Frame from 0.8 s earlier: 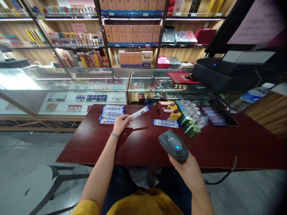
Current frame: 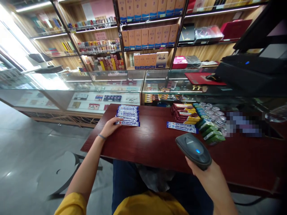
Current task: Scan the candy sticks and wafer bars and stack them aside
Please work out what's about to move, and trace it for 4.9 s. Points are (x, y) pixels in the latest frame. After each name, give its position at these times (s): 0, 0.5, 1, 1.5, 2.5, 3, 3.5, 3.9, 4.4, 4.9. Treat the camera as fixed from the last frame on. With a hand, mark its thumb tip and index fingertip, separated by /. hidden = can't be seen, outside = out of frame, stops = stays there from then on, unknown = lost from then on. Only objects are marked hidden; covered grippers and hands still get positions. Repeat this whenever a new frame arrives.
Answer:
dark gray handheld barcode scanner: (194, 150) (195, 151) (194, 151) (209, 156) (224, 162) (208, 156) (192, 152) (189, 150) (185, 147) (188, 148)
blue and white candy stick: (182, 128) (182, 128) (182, 128) (182, 128) (185, 129) (161, 123) (152, 110) (152, 111) (158, 118) (157, 116)
left hand: (122, 123)/(123, 120) (120, 121)/(123, 119) (121, 121)/(123, 118) (144, 120)/(146, 116) (172, 129)/(174, 128) (153, 126)/(153, 122) (148, 120)/(147, 115) (148, 117)/(150, 119) (151, 122)/(150, 123) (149, 118)/(151, 120)
right hand: (187, 158)/(190, 157) (187, 158)/(189, 156) (188, 159)/(190, 156) (201, 161)/(202, 157) (216, 167)/(215, 162) (200, 161)/(201, 160) (185, 157)/(187, 155) (183, 156)/(184, 149) (183, 155)/(183, 148) (183, 155)/(184, 150)

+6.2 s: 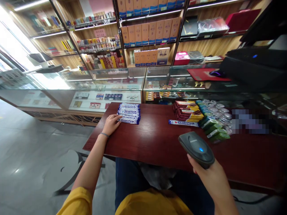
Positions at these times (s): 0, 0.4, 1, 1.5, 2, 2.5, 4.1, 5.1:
dark gray handheld barcode scanner: (197, 149) (199, 150) (222, 155) (229, 160) (210, 150) (198, 145) (188, 147) (198, 150)
blue and white candy stick: (183, 123) (183, 123) (183, 123) (185, 125) (158, 118) (149, 113) (156, 119) (127, 123)
left hand: (120, 121)/(122, 117) (122, 121)/(123, 116) (170, 123)/(171, 119) (175, 124)/(175, 124) (152, 120)/(153, 118) (149, 120)/(146, 117) (151, 115)/(149, 121) (124, 123)/(125, 121)
right hand: (189, 154)/(191, 153) (190, 155)/(193, 151) (211, 159)/(211, 158) (217, 162)/(218, 163) (200, 154)/(200, 152) (190, 151)/(191, 150) (185, 155)/(185, 147) (190, 156)/(192, 153)

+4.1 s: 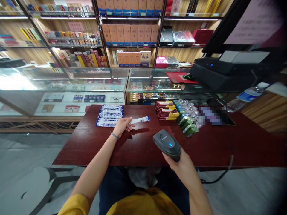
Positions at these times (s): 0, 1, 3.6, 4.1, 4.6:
dark gray handheld barcode scanner: (167, 145) (175, 145) (197, 149) (189, 145) hidden
blue and white candy stick: (139, 120) (109, 127) (108, 124) stops
red and yellow wafer bar: (168, 112) (168, 112) (169, 113) (154, 114) (146, 115)
left hand: (134, 117)/(132, 123) (106, 127)/(107, 125) (161, 117)/(166, 113) (149, 115)/(147, 112) (140, 116)/(140, 114)
right hand: (164, 152)/(165, 145) (169, 152)/(171, 149) (190, 154)/(190, 150) (182, 149)/(182, 151) unknown

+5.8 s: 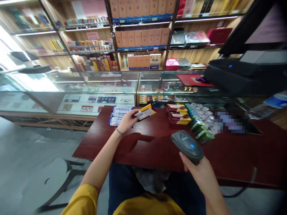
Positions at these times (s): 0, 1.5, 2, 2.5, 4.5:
dark gray handheld barcode scanner: (188, 146) hidden hidden (187, 145) (178, 143)
red and yellow wafer bar: (144, 113) (105, 109) stops
red and yellow wafer bar: (179, 116) (179, 116) (179, 116) (179, 116) (151, 116)
left hand: (139, 118)/(140, 112) (102, 112)/(106, 109) (103, 112)/(107, 110) (103, 110)/(106, 106) (147, 117)/(146, 112)

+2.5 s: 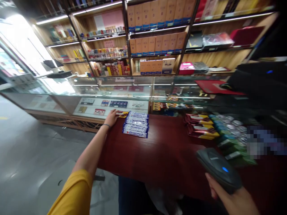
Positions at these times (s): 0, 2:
dark gray handheld barcode scanner: (219, 170) (208, 166)
red and yellow wafer bar: (202, 130) (170, 127)
left hand: (116, 116)/(119, 111) (165, 128)/(163, 122)
right hand: (204, 175)/(213, 189) (202, 174)/(201, 169)

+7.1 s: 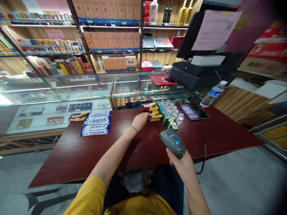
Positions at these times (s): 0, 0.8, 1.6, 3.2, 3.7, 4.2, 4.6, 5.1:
dark gray handheld barcode scanner: (173, 143) (156, 140) (146, 142) hidden hidden (157, 142) (165, 142) (176, 144)
red and yellow wafer bar: (153, 115) (124, 120) (124, 120) (75, 116) (75, 115) (78, 114) stops
left hand: (146, 118)/(150, 116) (118, 121)/(118, 118) (119, 121)/(118, 118) (72, 119)/(75, 118) (74, 121)/(77, 118) (83, 114)/(84, 108) (128, 111)/(130, 108) (150, 119)/(153, 114)
right hand: (167, 148)/(168, 149) (150, 146)/(154, 143) (143, 150)/(145, 145) unknown

